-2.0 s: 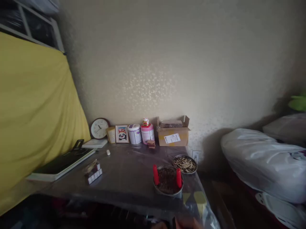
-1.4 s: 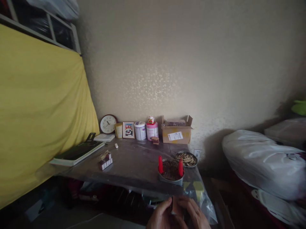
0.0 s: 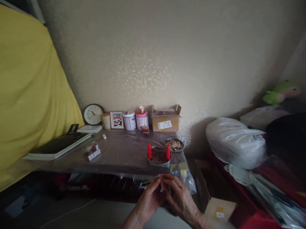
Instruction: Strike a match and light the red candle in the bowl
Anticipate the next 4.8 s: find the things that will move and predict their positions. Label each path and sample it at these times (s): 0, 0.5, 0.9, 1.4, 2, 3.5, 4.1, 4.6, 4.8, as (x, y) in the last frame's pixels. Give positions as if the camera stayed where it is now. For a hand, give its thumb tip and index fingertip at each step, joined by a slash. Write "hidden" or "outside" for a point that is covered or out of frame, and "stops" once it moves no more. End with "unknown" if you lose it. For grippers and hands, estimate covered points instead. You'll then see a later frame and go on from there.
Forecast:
small brown matchbox: (164, 184) (164, 183) (162, 185) (162, 195) (163, 199) (163, 198) (161, 185) stops
left hand: (159, 179)/(163, 177) (162, 182)/(166, 180) (159, 180)/(162, 178) (160, 187)/(166, 189) (162, 189)/(168, 194) (162, 189)/(168, 186) (157, 180)/(159, 173) (157, 180)/(161, 175) (157, 181)/(162, 178)
right hand: (168, 190)/(162, 182) (171, 192)/(166, 188) (169, 186)/(166, 183) (171, 187)/(168, 189) (170, 190)/(167, 193) (170, 185)/(171, 189) (168, 190)/(168, 177) (165, 194)/(165, 177) (166, 193)/(165, 180)

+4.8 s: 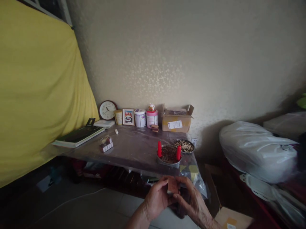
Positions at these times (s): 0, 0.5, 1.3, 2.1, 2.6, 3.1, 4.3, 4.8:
small brown matchbox: (173, 186) (175, 182) (175, 183) (175, 184) (175, 184) (175, 185) (167, 178) (169, 178)
left hand: (167, 180)/(172, 178) (167, 178)/(170, 174) (176, 190)/(175, 178) (177, 190)/(176, 181) (178, 191)/(176, 183) (178, 191)/(176, 182) (167, 177)/(169, 172) (168, 179)/(169, 172)
right hand: (176, 194)/(175, 181) (178, 190)/(178, 179) (179, 190)/(179, 180) (180, 189)/(180, 179) (181, 189)/(180, 179) (180, 190)/(180, 180) (185, 173)/(182, 170) (180, 181)/(176, 176)

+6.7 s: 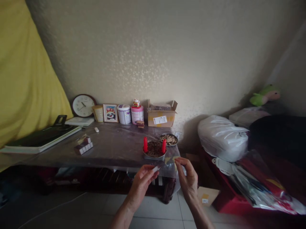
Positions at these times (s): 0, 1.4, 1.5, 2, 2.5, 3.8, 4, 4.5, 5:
wooden matchstick: (173, 160) (178, 158) (177, 157) (175, 153) (173, 145) (167, 140) stops
right hand: (177, 164)/(176, 164) (183, 160)/(181, 162) (182, 160)/(180, 162) (179, 156)/(178, 157) (177, 148)/(175, 147) (171, 140)/(170, 141) stops

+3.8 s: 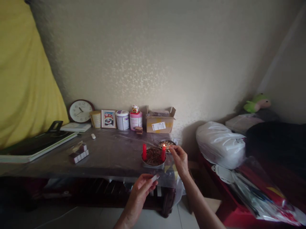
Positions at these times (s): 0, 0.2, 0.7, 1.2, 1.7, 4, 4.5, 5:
small brown matchbox: (154, 179) (154, 179) (155, 179) (154, 179) (155, 179) (159, 189) (160, 191) (159, 192)
left hand: (151, 179)/(154, 177) (151, 179)/(154, 177) (151, 178)/(154, 177) (151, 179)/(154, 177) (151, 180)/(154, 178) (156, 187)/(158, 187) (161, 192)/(159, 188) (158, 193)/(158, 188)
right hand: (171, 147)/(170, 148) (171, 147)/(170, 148) (170, 147)/(169, 148) (171, 148)/(171, 149) (172, 148)/(172, 149) (179, 161)/(178, 165) (162, 193)/(161, 191) (161, 194)/(159, 194)

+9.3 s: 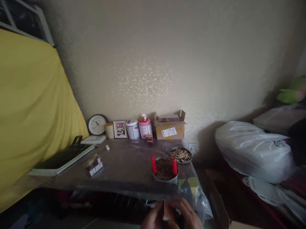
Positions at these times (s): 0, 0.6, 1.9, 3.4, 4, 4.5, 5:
small brown matchbox: hidden (166, 207) (168, 215) outside outside stops

